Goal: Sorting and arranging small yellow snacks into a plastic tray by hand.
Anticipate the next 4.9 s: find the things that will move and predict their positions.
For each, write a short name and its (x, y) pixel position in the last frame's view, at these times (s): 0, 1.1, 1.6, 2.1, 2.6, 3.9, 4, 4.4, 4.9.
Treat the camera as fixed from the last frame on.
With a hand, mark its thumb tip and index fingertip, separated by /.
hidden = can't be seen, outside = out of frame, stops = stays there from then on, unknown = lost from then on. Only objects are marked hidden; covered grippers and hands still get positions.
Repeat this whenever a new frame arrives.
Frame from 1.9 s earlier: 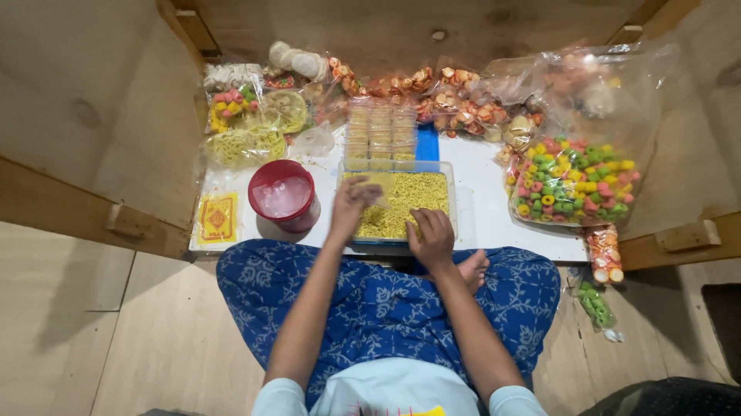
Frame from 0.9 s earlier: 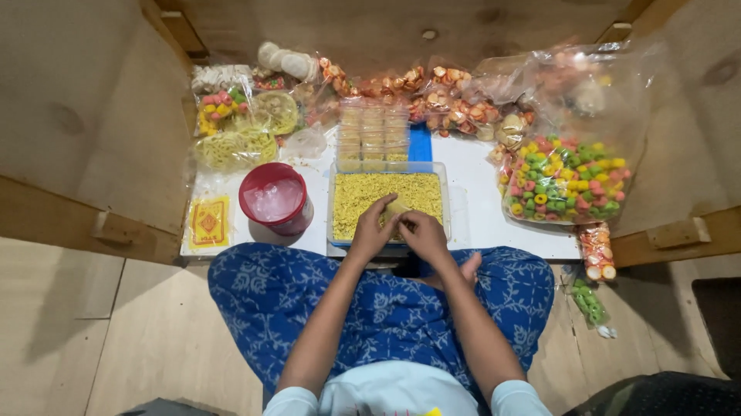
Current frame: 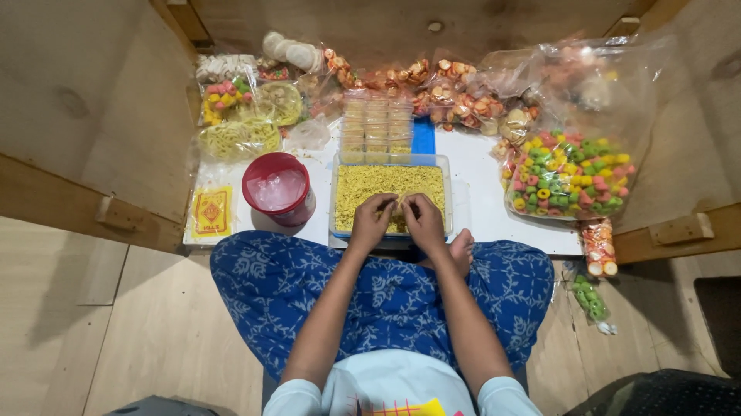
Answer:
small clear plastic bag: (397, 208) (397, 201) (396, 195) (410, 208) (412, 211) (345, 190) stops
left hand: (393, 206)/(399, 196) (387, 189)/(380, 175) (379, 191)/(376, 176) (412, 230)/(418, 197) (415, 231)/(417, 198) (351, 187)/(344, 168) stops
right hand: (405, 202)/(404, 208) (406, 213)/(394, 206) (410, 205)/(406, 193) (408, 204)/(404, 202) (413, 205)/(404, 195) (406, 201)/(408, 197) (407, 200)/(407, 199) (405, 201)/(407, 200) (431, 183)/(423, 176)

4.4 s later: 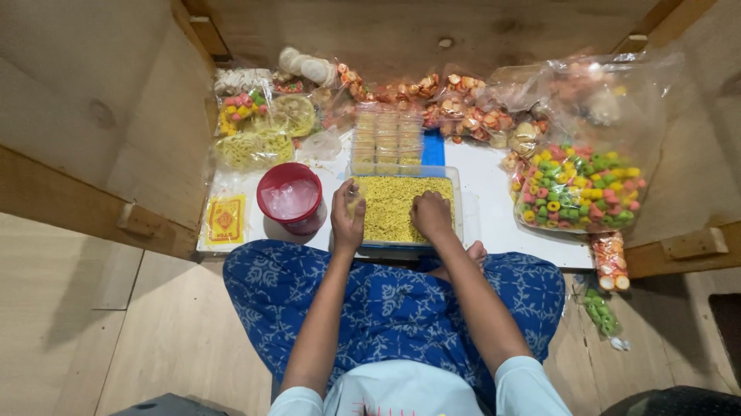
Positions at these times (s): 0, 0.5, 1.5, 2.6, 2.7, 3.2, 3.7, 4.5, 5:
small clear plastic bag: (354, 201) (355, 200) (376, 203) (379, 203) (376, 203) (355, 203) (356, 202) (383, 205) (365, 202)
left hand: (363, 199)/(353, 180) (363, 200)/(353, 180) (389, 212)/(374, 187) (388, 207)/(377, 189) (383, 204)/(373, 187) (357, 201)/(349, 184) (358, 202)/(351, 184) (394, 213)/(381, 192) (370, 199)/(363, 186)
right hand: (413, 212)/(415, 211) (439, 194)/(431, 187) (436, 185)/(428, 180) (422, 188)/(419, 186) (430, 186)/(425, 183) (416, 206)/(411, 205) (400, 210)/(392, 203) (416, 193)/(412, 191) (426, 184)/(421, 180)

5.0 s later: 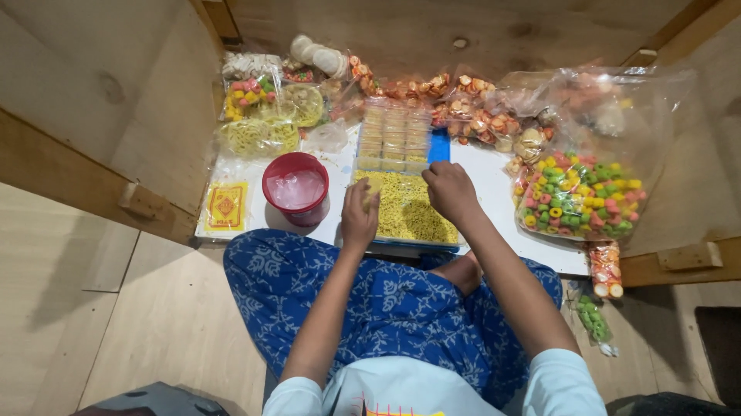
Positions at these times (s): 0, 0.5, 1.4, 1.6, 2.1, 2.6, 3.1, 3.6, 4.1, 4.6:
small clear plastic bag: (370, 196) (357, 193) (381, 194) (392, 197) (390, 197) (368, 196) (376, 199) (393, 200) (370, 198) (370, 200)
left hand: (376, 194)/(369, 180) (354, 192)/(349, 176) (392, 199)/(380, 184) (400, 206)/(387, 187) (395, 204)/(386, 186) (376, 193)/(361, 178) (387, 198)/(369, 177) (400, 212)/(390, 180) (378, 195)/(361, 177) (379, 196)/(362, 176)
right hand: (431, 183)/(427, 178) (429, 181)/(426, 178) (439, 181)/(432, 174) (441, 177)/(431, 174) (427, 183)/(423, 181) (430, 222)/(423, 218) (430, 196)/(424, 189) (426, 190)/(420, 186) (442, 192)/(435, 190) (405, 212)/(399, 207)

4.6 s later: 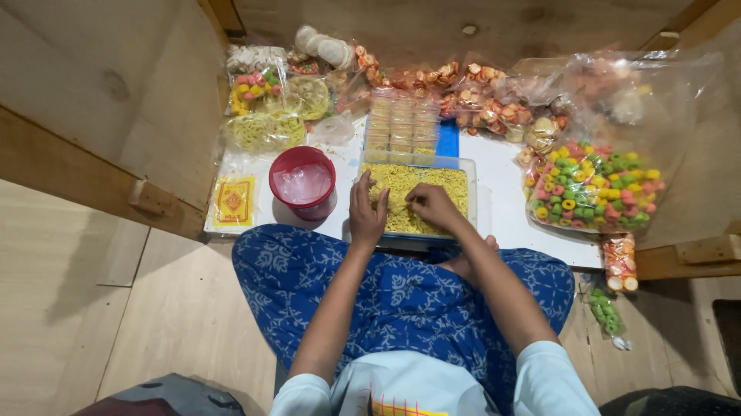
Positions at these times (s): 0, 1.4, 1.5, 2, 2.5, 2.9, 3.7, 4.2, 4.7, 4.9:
small clear plastic bag: (376, 194) (362, 189) (362, 189) (396, 191) (400, 193) (400, 191) (409, 200) stops
left hand: (385, 190)/(368, 170) (373, 185)/(350, 172) (374, 186)/(351, 173) (405, 198)/(391, 174) (405, 204)/(397, 171) (408, 200)/(404, 177) (419, 205)/(406, 177) (416, 207)/(400, 171) (415, 207)/(392, 165) (413, 206)/(392, 166)
right hand: (412, 205)/(405, 201) (423, 182)/(420, 181) (408, 193)/(406, 190) (447, 184)/(438, 179) (427, 181)/(426, 180) (439, 199)/(437, 179) (410, 219)/(409, 195) (413, 209)/(419, 181) (412, 213)/(418, 182) (410, 212)/(420, 210)

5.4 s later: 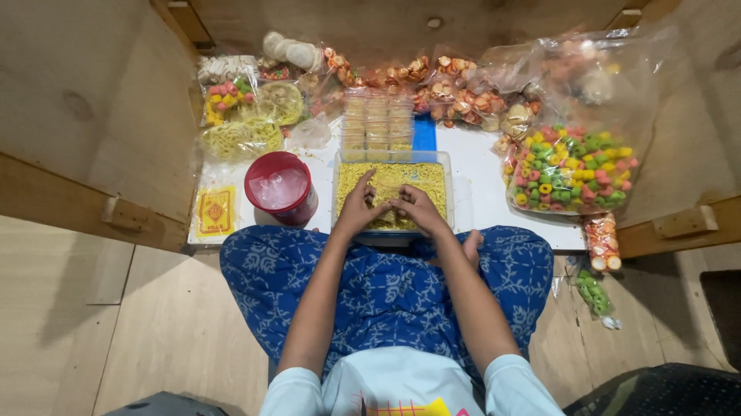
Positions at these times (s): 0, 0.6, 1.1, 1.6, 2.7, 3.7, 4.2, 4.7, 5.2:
small clear plastic bag: (388, 200) (388, 203) (388, 201) (390, 197) (430, 134) (410, 158) (402, 151) stops
left hand: (390, 204)/(373, 171) (386, 200)/(382, 182) (384, 200)/(378, 177) (388, 197)/(382, 177) (360, 184)/(357, 172) (362, 181)/(361, 173) (362, 184)/(361, 174) (361, 182)/(363, 175) (365, 186)/(359, 189)
right hand: (389, 199)/(397, 199) (384, 201)/(393, 203) (383, 199)/(384, 193) (387, 208)/(387, 192) (428, 143)/(433, 133) (409, 158)/(416, 162) (388, 149)/(397, 165) (390, 135)/(397, 157) (429, 166)/(428, 164)

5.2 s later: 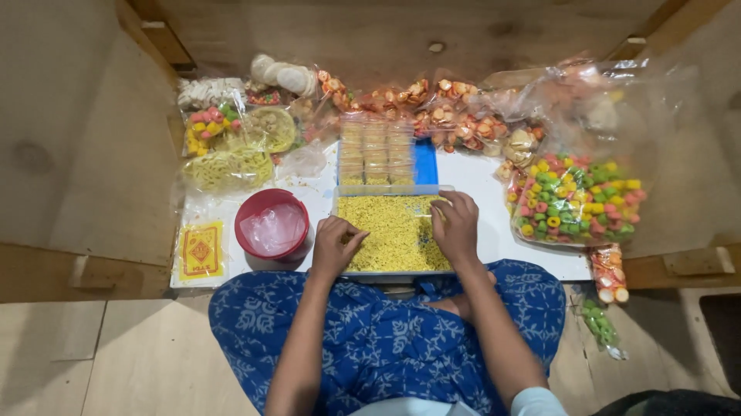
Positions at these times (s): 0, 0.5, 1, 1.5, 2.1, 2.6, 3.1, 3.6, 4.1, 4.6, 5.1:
small clear plastic bag: hidden hidden hidden (278, 221) (277, 212) (324, 212) (388, 234) (392, 239) (399, 240) (398, 233) (394, 244)
left hand: (366, 231)/(360, 234) (346, 219)/(344, 214) (291, 232)/(283, 221) (279, 216)/(273, 214) (284, 208)/(281, 203) (330, 201)/(324, 207) (400, 254)/(386, 224) (393, 252)/(380, 214) (393, 252)/(392, 223) (394, 246)/(386, 224) (398, 247)/(391, 228)
right hand: (434, 207)/(432, 204) (433, 226)/(436, 219) (420, 237)/(424, 226) (420, 240)/(424, 230) (420, 239)/(424, 229) (422, 241)/(425, 229) (410, 247)/(413, 229) (413, 243)/(407, 236) (414, 242)/(409, 227) (416, 239)/(428, 212) (401, 250)/(401, 240)

